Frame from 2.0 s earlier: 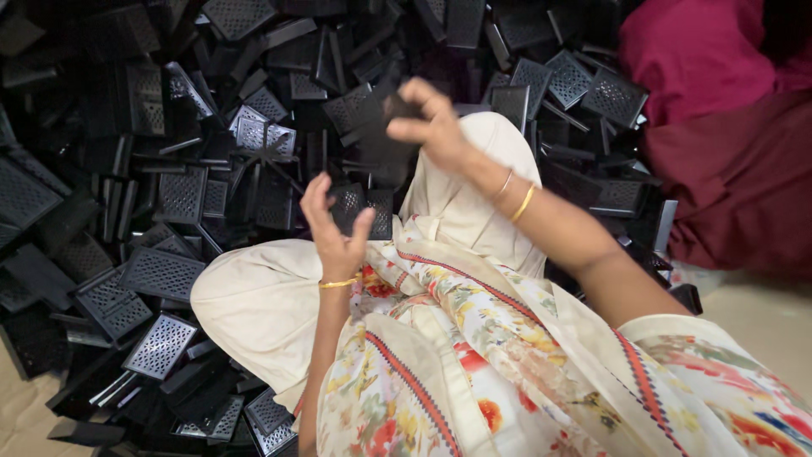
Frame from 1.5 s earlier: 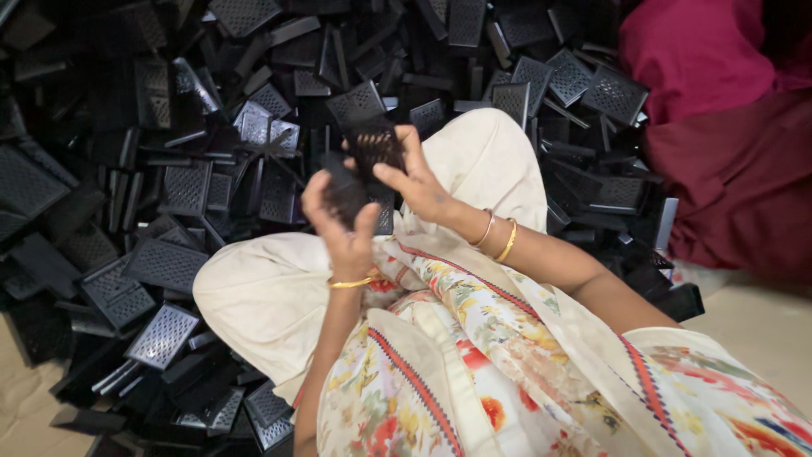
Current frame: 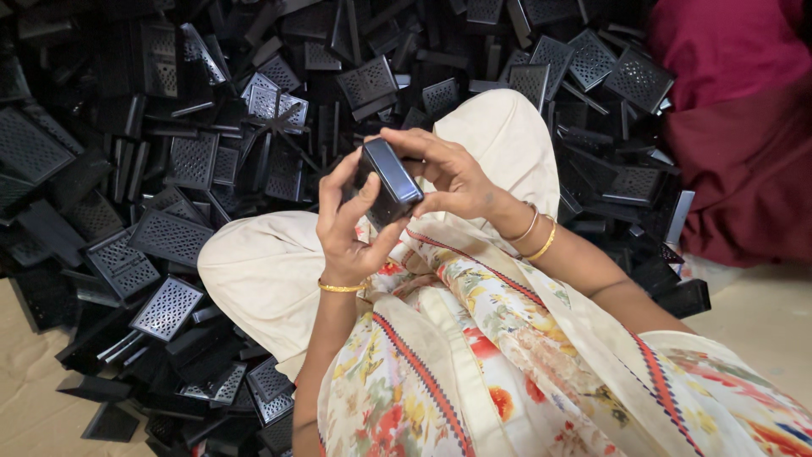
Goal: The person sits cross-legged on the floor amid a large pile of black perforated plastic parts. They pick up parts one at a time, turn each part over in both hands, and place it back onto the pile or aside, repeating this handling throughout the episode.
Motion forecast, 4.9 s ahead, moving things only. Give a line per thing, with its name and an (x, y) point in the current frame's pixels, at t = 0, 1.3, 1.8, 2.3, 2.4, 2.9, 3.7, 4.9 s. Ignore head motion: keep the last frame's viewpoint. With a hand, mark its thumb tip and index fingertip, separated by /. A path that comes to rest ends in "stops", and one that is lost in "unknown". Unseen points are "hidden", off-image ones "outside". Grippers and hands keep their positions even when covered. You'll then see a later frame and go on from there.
black plastic case half: hidden hidden hidden hidden hidden (456, 48) (429, 132) (426, 132)
black plastic case half: hidden hidden hidden hidden hidden (361, 160) (389, 127) (393, 153)
left hand: (407, 216)/(378, 176) (327, 208)/(295, 188) (349, 200)/(335, 182) (396, 153)/(384, 126) (395, 157)/(383, 132) (365, 158)/(359, 153) (416, 133)/(404, 121) (428, 178)/(411, 131)

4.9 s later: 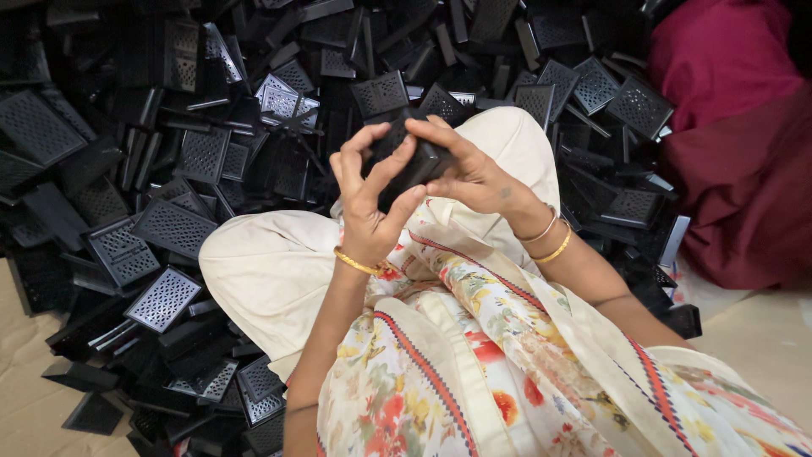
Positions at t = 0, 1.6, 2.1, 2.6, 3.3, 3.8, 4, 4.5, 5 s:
black perforated plastic case half: hidden hidden hidden hidden (462, 23) (452, 117) (415, 148) (383, 183) (400, 157)
black plastic case half: hidden hidden hidden hidden hidden hidden (340, 107) (353, 156) (382, 180)
left hand: (426, 192)/(411, 145) (341, 208)/(328, 189) (339, 214)/(329, 197) (360, 179)/(354, 163) (384, 139)/(379, 116) (346, 119)/(345, 106) (340, 135)/(329, 114) (356, 180)/(344, 177) (401, 213)/(380, 166)

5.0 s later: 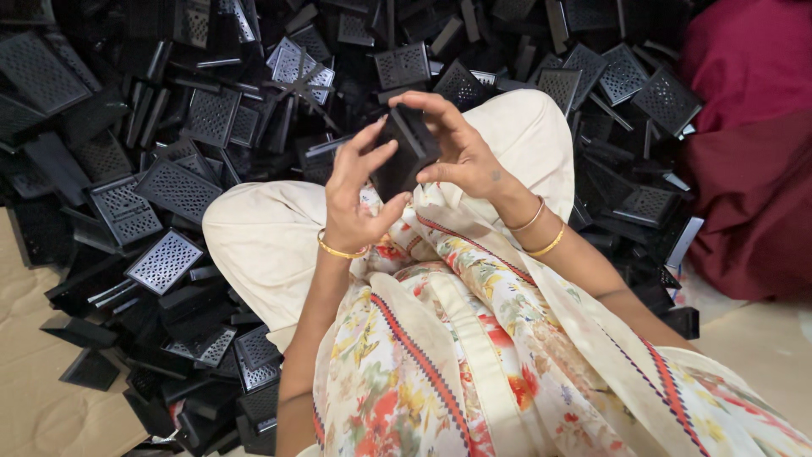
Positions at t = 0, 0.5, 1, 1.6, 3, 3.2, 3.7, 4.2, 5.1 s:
black perforated plastic case half: (414, 137) (417, 143) (408, 139) (483, 134) (534, 151) stops
black plastic case half: hidden hidden hidden hidden (406, 118) (395, 145) (297, 158) (301, 170) (373, 159)
black perforated plastic case half: (402, 66) (402, 66) (402, 66) (402, 66) (402, 66) (402, 66) (402, 66) (399, 65) (359, 152)
left hand: (407, 194)/(390, 144) (403, 203)/(393, 155) (413, 187)/(391, 144) (383, 172)/(362, 140) (371, 142)/(375, 126) (399, 199)/(382, 165) (329, 183)/(293, 170) (328, 186)/(291, 172) (396, 196)/(375, 161)
right hand: (419, 184)/(407, 101) (427, 186)/(412, 106) (437, 141)/(420, 82) (503, 130)/(500, 102) (416, 160)/(416, 126) (393, 186)/(385, 149) (405, 93)/(406, 58) (417, 75)/(401, 45) (407, 187)/(377, 98)

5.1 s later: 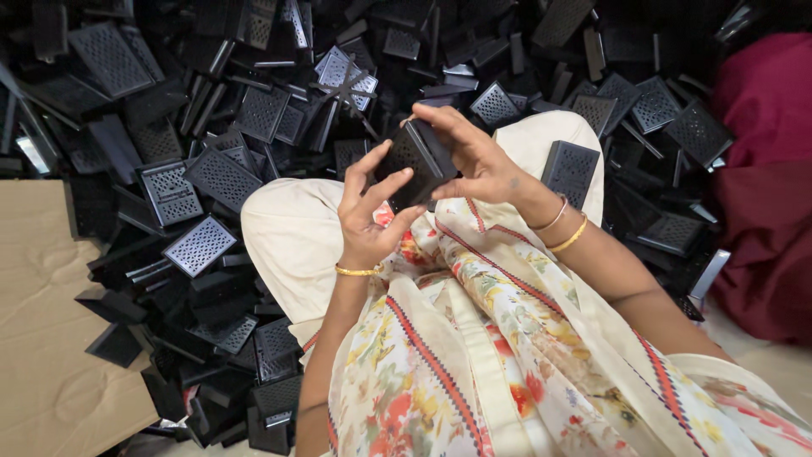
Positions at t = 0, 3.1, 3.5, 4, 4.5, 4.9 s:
black perforated plastic case half: hidden hidden hidden (462, 62) (556, 95) (468, 156)
left hand: (424, 208)/(408, 171) (416, 205)/(416, 185) (410, 196)/(408, 180) (434, 180)/(427, 147) (442, 168)/(431, 142) (437, 163)/(410, 124)

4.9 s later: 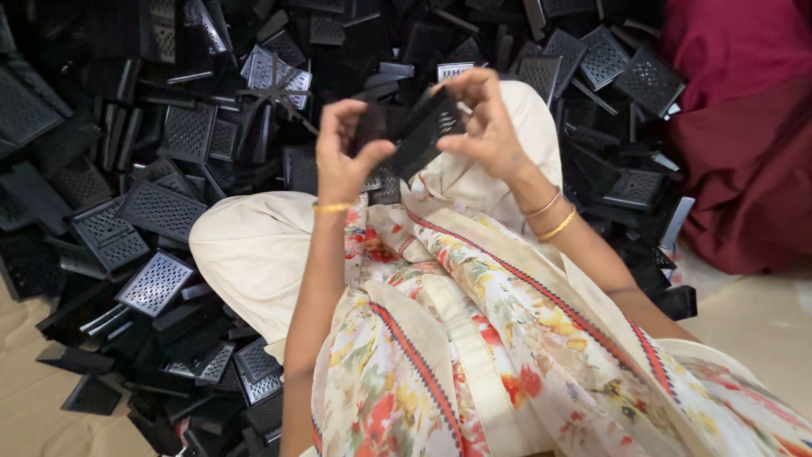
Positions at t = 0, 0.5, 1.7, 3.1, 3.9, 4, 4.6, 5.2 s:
black perforated plastic case half: (428, 132) (432, 116) (411, 144) (515, 135) stops
black plastic case half: (374, 129) (404, 140) (399, 140) hidden hidden hidden hidden hidden
black plastic case half: hidden hidden hidden (276, 187) (308, 170) (332, 161) (326, 160) (371, 171)
black plastic case half: hidden hidden hidden hidden (355, 112) (354, 121) (372, 186) (391, 145)
left hand: (396, 145)/(361, 108) (413, 173)/(405, 137) (398, 166)/(375, 142) (260, 202)/(248, 170) (325, 193)/(284, 175) (352, 186)/(308, 165) (358, 175)/(317, 157) (401, 194)/(367, 165)
right hand: (444, 145)/(461, 81) (429, 156)/(436, 86) (440, 144)/(421, 96) (374, 134)/(367, 109) (366, 99)/(364, 85) (361, 117)/(353, 101) (387, 139)/(358, 136) (433, 107)/(372, 113)

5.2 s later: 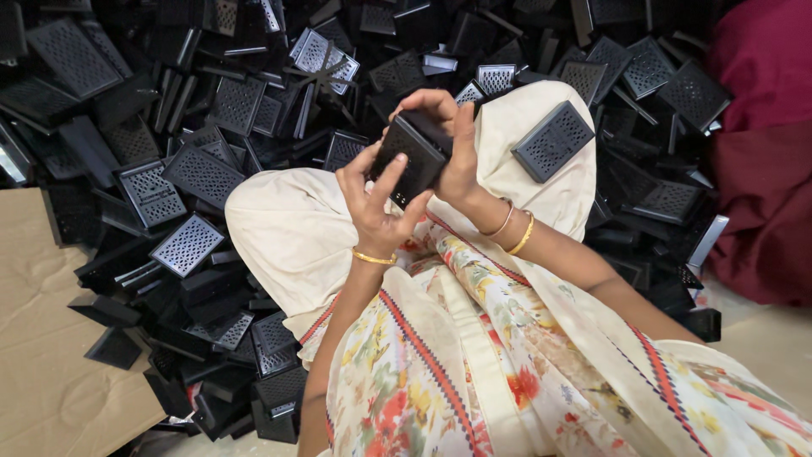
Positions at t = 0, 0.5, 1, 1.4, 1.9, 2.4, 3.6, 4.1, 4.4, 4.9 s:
black plastic case half: (405, 163) (403, 151) (405, 151) (409, 157) (416, 130) (541, 145) hidden hidden hidden hidden
black plastic case half: hidden hidden hidden hidden hidden hidden hidden (570, 27) (590, 22) (638, 10)
left hand: (431, 190)/(402, 156) (428, 185)/(404, 149) (422, 188)/(404, 147) (429, 192)/(408, 147) (404, 163)/(388, 134) (421, 179)/(412, 148) (393, 192)/(390, 173) (404, 167)/(399, 150) (407, 150)/(403, 137) (457, 123)/(454, 108)
right hand: (475, 105)/(412, 106) (451, 124)/(402, 113) (464, 122)/(406, 114) (470, 126)/(408, 116) (474, 87)/(435, 88) (552, 141)/(567, 120) unknown

